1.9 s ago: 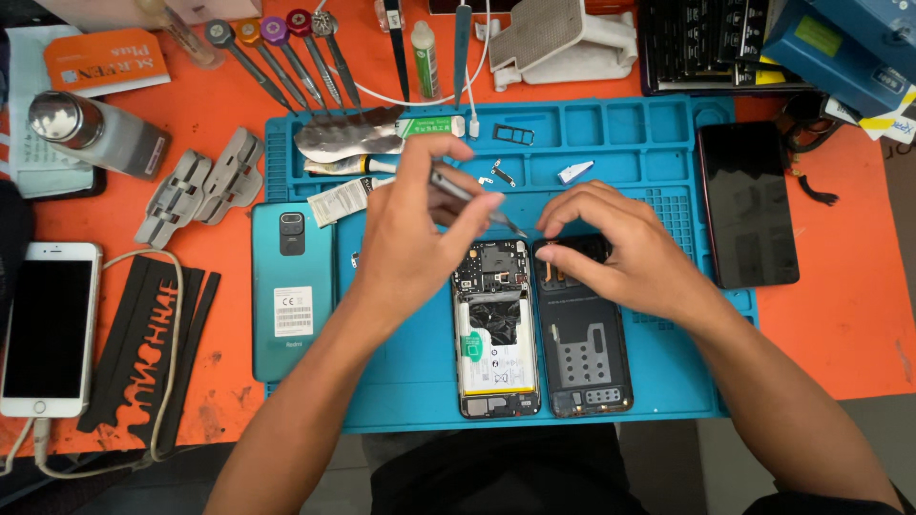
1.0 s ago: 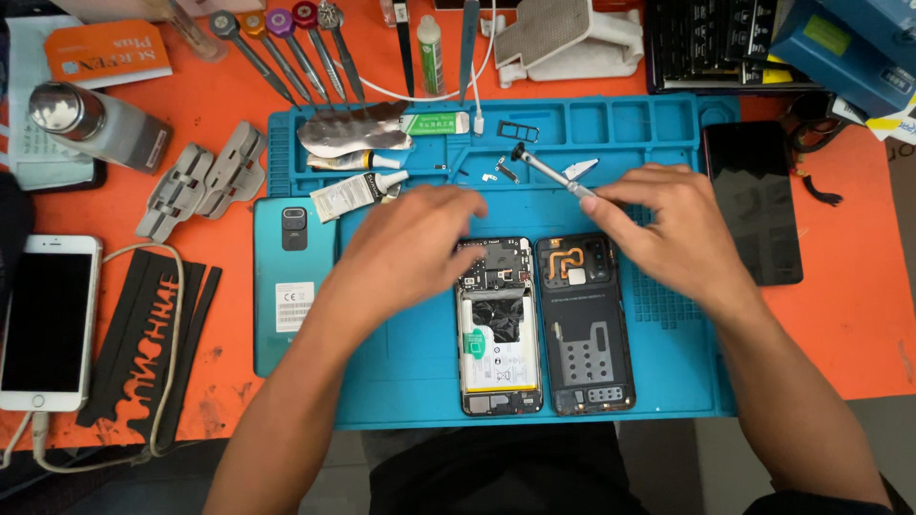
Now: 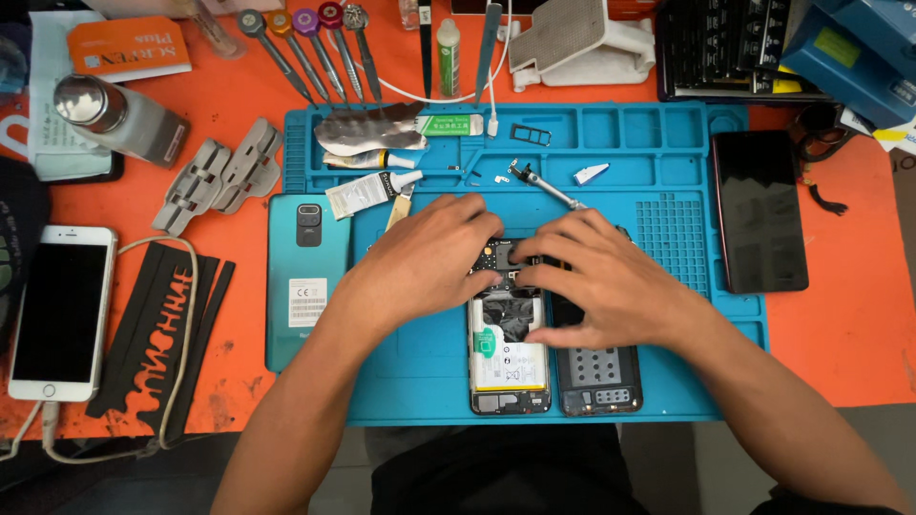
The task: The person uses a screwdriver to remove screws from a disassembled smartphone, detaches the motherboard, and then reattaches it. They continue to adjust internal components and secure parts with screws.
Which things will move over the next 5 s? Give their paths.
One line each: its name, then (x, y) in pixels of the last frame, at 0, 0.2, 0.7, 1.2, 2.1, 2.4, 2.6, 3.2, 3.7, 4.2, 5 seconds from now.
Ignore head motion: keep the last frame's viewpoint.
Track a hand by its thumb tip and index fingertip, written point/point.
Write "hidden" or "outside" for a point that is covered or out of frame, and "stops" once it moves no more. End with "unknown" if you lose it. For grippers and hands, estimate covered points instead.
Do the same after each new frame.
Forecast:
opened smartphone with white battery: (508, 328) (508, 328) (508, 328) (508, 328) (508, 328) (508, 328) (508, 328) (508, 328) (507, 331) (509, 275) (513, 273)
black motherboard cover with graphite flap: (505, 266) (503, 265) (503, 267) (534, 254) (590, 257) (583, 263) (581, 264) hidden hidden (601, 260) (601, 260)
left hand: (490, 276)/(492, 228) (489, 278)/(491, 228) (495, 277)/(492, 233) (502, 253)/(506, 244) (481, 246)/(474, 229) (484, 248)/(477, 227) (484, 250)/(476, 228) (488, 247)/(470, 231) (498, 250)/(479, 256) (490, 205)/(494, 191) (496, 266)/(507, 187)
right hand: (521, 333)/(518, 285) (525, 311)/(519, 283) (527, 298)/(529, 291) (548, 257)/(539, 244) (610, 238)/(604, 208) (578, 261)/(570, 228) (575, 266)/(567, 237) (539, 372)/(508, 248) (534, 374)/(512, 228) (544, 256)/(554, 217) (548, 251)/(545, 238)

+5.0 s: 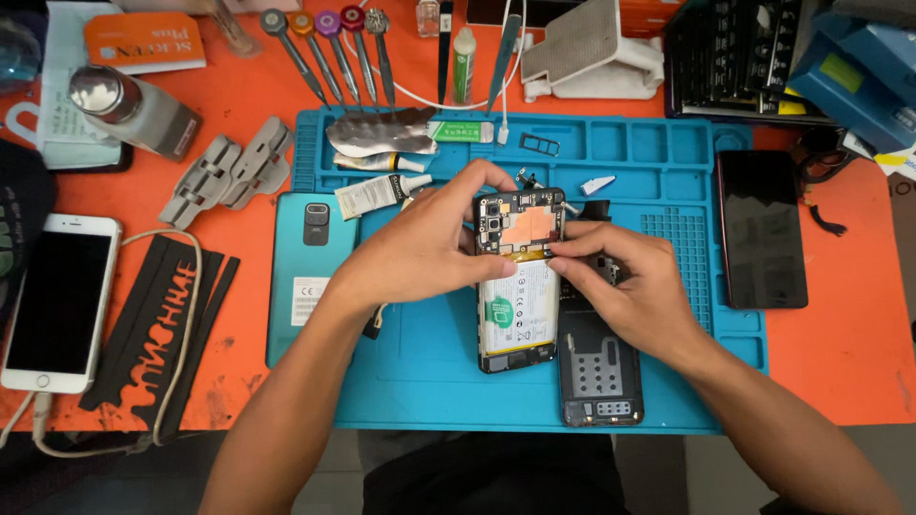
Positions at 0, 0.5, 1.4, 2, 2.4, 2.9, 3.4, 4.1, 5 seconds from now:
opened smartphone with white battery: (518, 279) (519, 279) (523, 290) (525, 294) (526, 274) (559, 235) (565, 230) (554, 251) (550, 275)
left hand: (503, 271)/(516, 193) (504, 268)/(517, 193) (511, 278)/(525, 203) (519, 279)/(532, 201) (514, 263)/(531, 179) (521, 225)/(521, 201) (505, 229)/(508, 187) (532, 248)/(515, 231) (525, 269)/(536, 222)
right hand: (555, 259)/(552, 246) (553, 260)/(555, 242) (564, 259)/(557, 247) (564, 263)/(563, 256) (544, 283)/(556, 205) (580, 246)/(584, 197) (585, 241)/(591, 189) (573, 255)/(569, 206) (567, 255)/(553, 232)

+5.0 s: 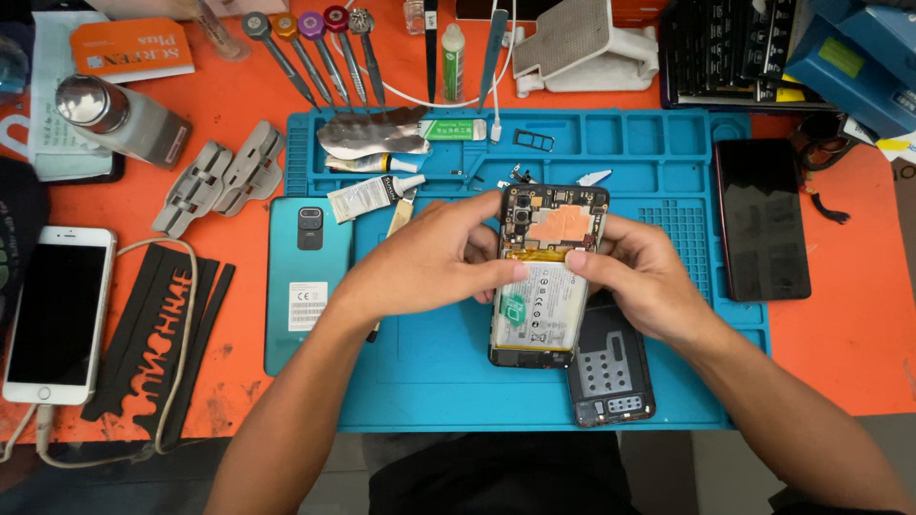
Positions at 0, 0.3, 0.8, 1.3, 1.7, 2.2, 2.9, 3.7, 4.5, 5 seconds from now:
opened smartphone with white battery: (547, 275) (555, 266) (555, 259) (559, 257) (556, 260) (548, 270) (549, 265) (547, 272) stops
left hand: (520, 270)/(531, 222) (502, 217)/(504, 205) (512, 229)/(530, 214) (513, 227)/(528, 212) (510, 229)/(529, 215) (506, 234)/(514, 237) (513, 234)/(519, 197) (507, 255)/(499, 225) (508, 250)/(514, 223) (513, 250)/(513, 229)
right hand: (563, 254)/(549, 231) (581, 243)/(562, 217) (583, 241)/(566, 209) (588, 240)/(571, 206) (584, 241)/(567, 207) (571, 252)/(552, 220) (574, 250)/(555, 220) (570, 255)/(550, 229) (560, 253)/(549, 232) (557, 255)/(549, 236)

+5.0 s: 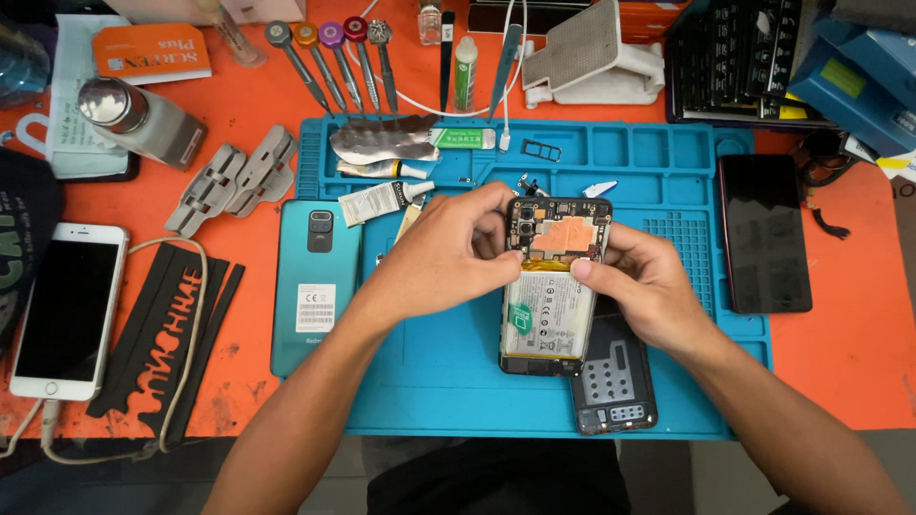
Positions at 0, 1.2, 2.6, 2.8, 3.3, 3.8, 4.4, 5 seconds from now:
left hand: (520, 257)/(521, 236) (518, 261)/(527, 234) (525, 259)/(527, 224) (522, 262)/(528, 223) (515, 262)/(529, 213) (525, 262)/(525, 214) (533, 263)/(533, 197) (535, 267)/(539, 196)

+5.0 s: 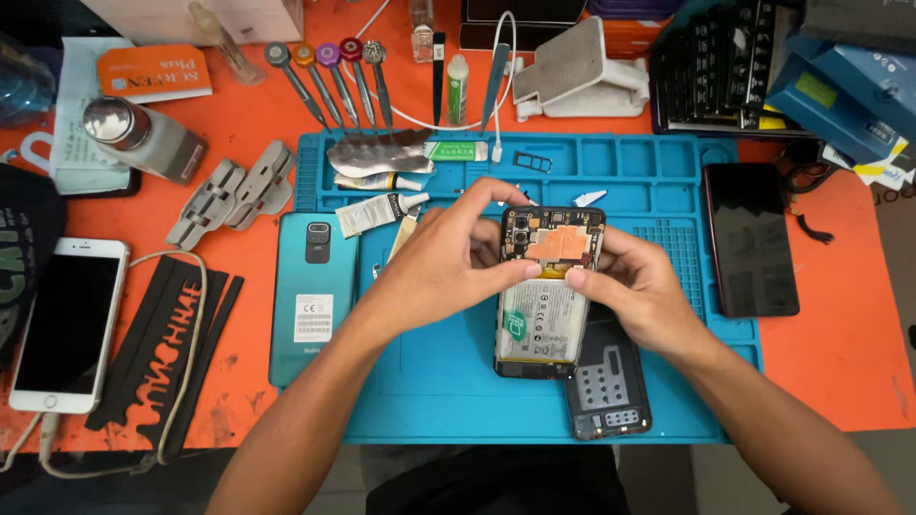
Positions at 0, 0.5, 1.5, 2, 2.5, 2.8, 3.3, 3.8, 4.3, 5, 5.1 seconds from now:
opened smartphone with white battery: (545, 290) (543, 288) (545, 298) (544, 303) (545, 305) (540, 301) (534, 291) (513, 312) (502, 317) (504, 347) (503, 345)
left hand: (528, 272)/(530, 204) (534, 297)/(536, 216) (493, 243)/(541, 207) (492, 240)/(535, 211) (491, 241)/(534, 217) (492, 242)/(532, 214) (530, 300)/(522, 184) (507, 350)/(472, 273) (497, 356)/(457, 281) (497, 365)/(469, 299) (490, 360)/(468, 307)
right hand: (559, 273)/(549, 245) (557, 270)/(547, 244) (563, 269)/(547, 243) (559, 274)/(546, 247) (560, 275)/(547, 250) (558, 270)/(544, 246) (555, 264)/(545, 222) (537, 303)/(534, 209) (526, 345)/(515, 255) (565, 382)/(608, 318) (575, 376)/(620, 312)

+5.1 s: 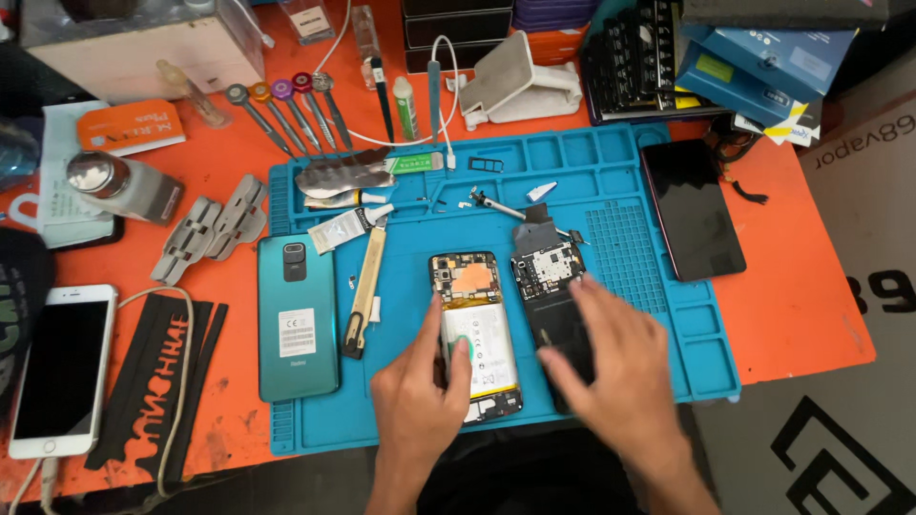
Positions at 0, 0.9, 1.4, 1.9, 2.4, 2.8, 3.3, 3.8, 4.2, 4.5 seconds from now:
silver precision screwdriver: (508, 210) (535, 212) (528, 194) stops
black motherboard cover with graphite flap: (548, 265) (548, 265) (548, 265) (562, 236) (548, 280) (552, 279) (481, 287) (467, 268) stops
left hand: (463, 349)/(436, 301) (466, 338)/(439, 300) (460, 333)/(432, 303) (464, 333)/(435, 307) (463, 331)/(435, 307) (462, 335)/(439, 316) (466, 325)/(471, 272) (443, 300)/(456, 257) (434, 291)/(438, 259) (437, 290)/(438, 264)
right hand: (543, 352)/(573, 286) (587, 226)/(583, 217) (570, 239)/(574, 226) (602, 238)/(604, 229) (595, 312)/(593, 308) (610, 297)/(590, 297) (525, 298)/(514, 306) (512, 287)/(500, 274) (506, 283)/(499, 273) (500, 282)/(488, 257)

